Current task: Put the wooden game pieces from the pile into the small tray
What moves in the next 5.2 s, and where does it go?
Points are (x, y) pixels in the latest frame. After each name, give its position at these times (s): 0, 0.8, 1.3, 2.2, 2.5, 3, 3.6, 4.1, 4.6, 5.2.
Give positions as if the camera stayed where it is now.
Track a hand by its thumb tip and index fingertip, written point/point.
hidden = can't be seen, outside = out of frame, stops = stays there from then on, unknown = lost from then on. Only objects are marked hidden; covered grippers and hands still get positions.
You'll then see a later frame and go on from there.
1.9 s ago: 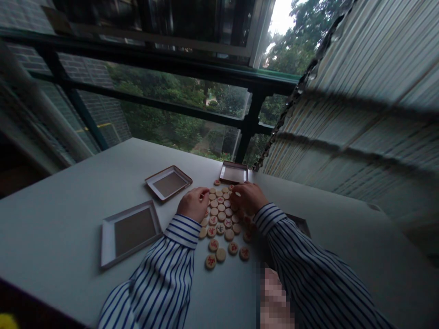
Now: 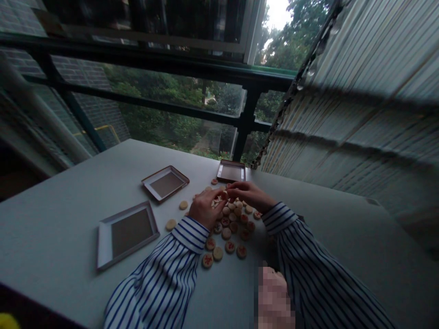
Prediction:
round wooden piece with red character: (226, 192) (223, 191) (202, 211) (202, 211) (202, 211) (202, 211) (202, 211) (202, 211) (202, 211) hidden
round wooden piece with red character: hidden hidden hidden hidden hidden (207, 191) (203, 187) (199, 186) (197, 196) hidden
left hand: (225, 200)/(224, 193) (223, 195)/(222, 188) (202, 189)/(203, 185) (204, 201)/(207, 199) (205, 202)/(207, 198) (209, 192)/(206, 188) (201, 186)/(200, 183) (203, 189)/(198, 182) (204, 199)/(202, 193) (203, 201)/(202, 197)
right hand: (227, 192)/(224, 193) (226, 196)/(220, 188) (230, 191)/(232, 188) (231, 193)/(232, 193) (231, 192)/(231, 189) (230, 191)/(229, 187) (227, 191)/(225, 187) (227, 192)/(225, 187) (231, 189)/(229, 185) (236, 195)/(234, 194)

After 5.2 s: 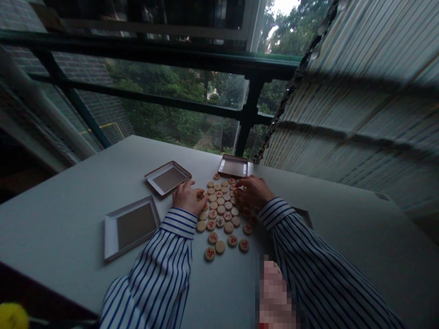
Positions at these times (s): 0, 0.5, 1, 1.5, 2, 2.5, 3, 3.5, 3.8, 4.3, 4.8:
round wooden piece with black character: hidden hidden hidden hidden hidden (232, 188) (228, 191) (227, 190) (225, 188) (228, 190) (239, 199)
left hand: (205, 196)/(204, 192) (205, 196)/(203, 194) (206, 196)/(204, 194) (206, 196)/(204, 191) (208, 194)/(207, 190) (223, 197)/(220, 186) (227, 197)/(226, 188) (226, 195)/(224, 187) (227, 194)/(225, 186) (231, 197)/(227, 184) (245, 206)/(239, 194)
right hand: (239, 190)/(236, 188) (241, 193)/(241, 192) (240, 193)/(239, 193) (240, 193)/(239, 191) (240, 193)/(241, 192) (233, 188)/(231, 185) (232, 194)/(228, 188) (232, 193)/(227, 187) (231, 191)/(226, 187) (249, 178)/(243, 175) (272, 201)/(262, 195)

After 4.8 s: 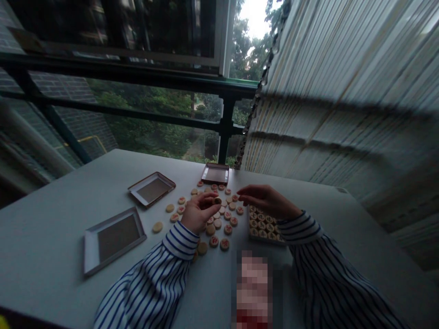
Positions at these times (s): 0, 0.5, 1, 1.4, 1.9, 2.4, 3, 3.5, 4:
round wooden piece with black character: (217, 201) (238, 204) (254, 206) (254, 208) (270, 206) (271, 210) hidden hidden hidden
left hand: (222, 206)/(218, 197) (244, 207)/(239, 202) (256, 205)/(253, 201) (256, 209)/(252, 206) (254, 211)/(251, 209) (255, 217)/(255, 212) stops
right hand: (243, 200)/(236, 196) (257, 208)/(249, 205) (263, 210)/(257, 207) (258, 216)/(253, 210) (271, 210)/(266, 206) (273, 212)/(271, 211) stops

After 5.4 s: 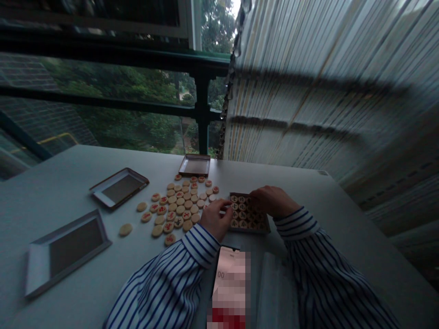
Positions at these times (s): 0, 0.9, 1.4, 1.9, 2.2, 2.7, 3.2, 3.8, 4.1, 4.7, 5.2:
left hand: (232, 208)/(233, 205) (174, 186)/(175, 183) (172, 192)/(175, 185) (172, 191)/(176, 185) (175, 193)/(178, 186) (177, 193)/(180, 187) (185, 195)/(183, 185) (183, 194)/(184, 186) (182, 192)/(182, 184) (181, 189)/(180, 183) (170, 186)/(171, 183)
right hand: (254, 200)/(255, 202) (246, 190)/(245, 191) (200, 195)/(199, 192) (191, 192)/(193, 191) (192, 191)/(196, 191) (193, 190)/(197, 189) (185, 185)/(186, 186) (180, 186)/(181, 189) (180, 185)/(180, 187) (181, 189)/(179, 181) (194, 189)/(196, 187)

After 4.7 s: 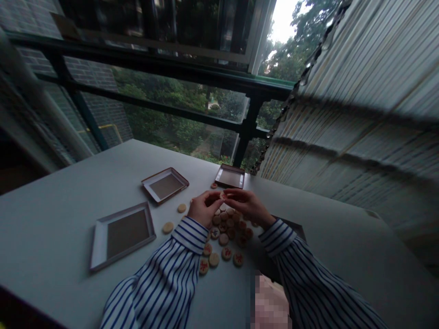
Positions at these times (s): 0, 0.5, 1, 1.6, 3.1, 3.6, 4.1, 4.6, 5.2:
round wooden piece with black character: hidden hidden hidden (223, 208) (222, 198) (221, 198) (220, 199) (220, 197) (224, 202)
left hand: (225, 200)/(223, 194) (212, 195)/(211, 191) (209, 195)/(209, 193) (209, 196)/(210, 194) (221, 205)/(223, 194) (223, 203)/(222, 196) (225, 203)/(220, 196) (225, 203)/(219, 196) (229, 208)/(222, 199)
right hand: (226, 201)/(222, 192) (233, 202)/(233, 200) (234, 203)/(238, 204) (225, 208)/(225, 204) (226, 197)/(223, 200) (226, 197)/(223, 199) (227, 198)/(222, 197) (235, 190)/(229, 193) (278, 200)/(268, 200)

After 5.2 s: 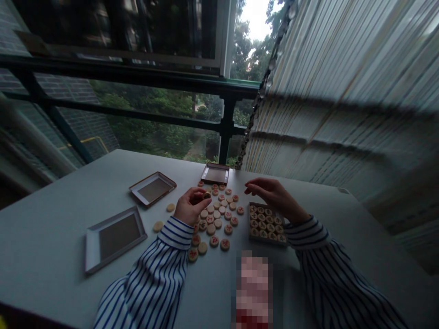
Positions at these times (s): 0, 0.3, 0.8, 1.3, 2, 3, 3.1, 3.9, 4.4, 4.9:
round wooden piece with black character: (207, 196) (217, 199) (247, 202) (261, 207) (261, 209) (259, 209) (259, 209) (274, 206) (280, 210) (279, 212)
left hand: (212, 200)/(206, 193) (221, 204)/(215, 196) (252, 208)/(246, 200) (266, 211)/(260, 206) (262, 212)/(259, 207) (258, 210)/(254, 207) (258, 210)/(254, 207) (257, 215)/(255, 209) (256, 218)/(257, 211) (255, 219)/(258, 213)
right hand: (250, 186)/(244, 188) (263, 193)/(257, 194) (272, 202)/(264, 202) (275, 204)/(268, 203) (265, 210)/(260, 210) (265, 216)/(258, 210) (264, 217)/(259, 210) (277, 209)/(274, 205) (280, 212)/(279, 211) (280, 213)/(278, 212)

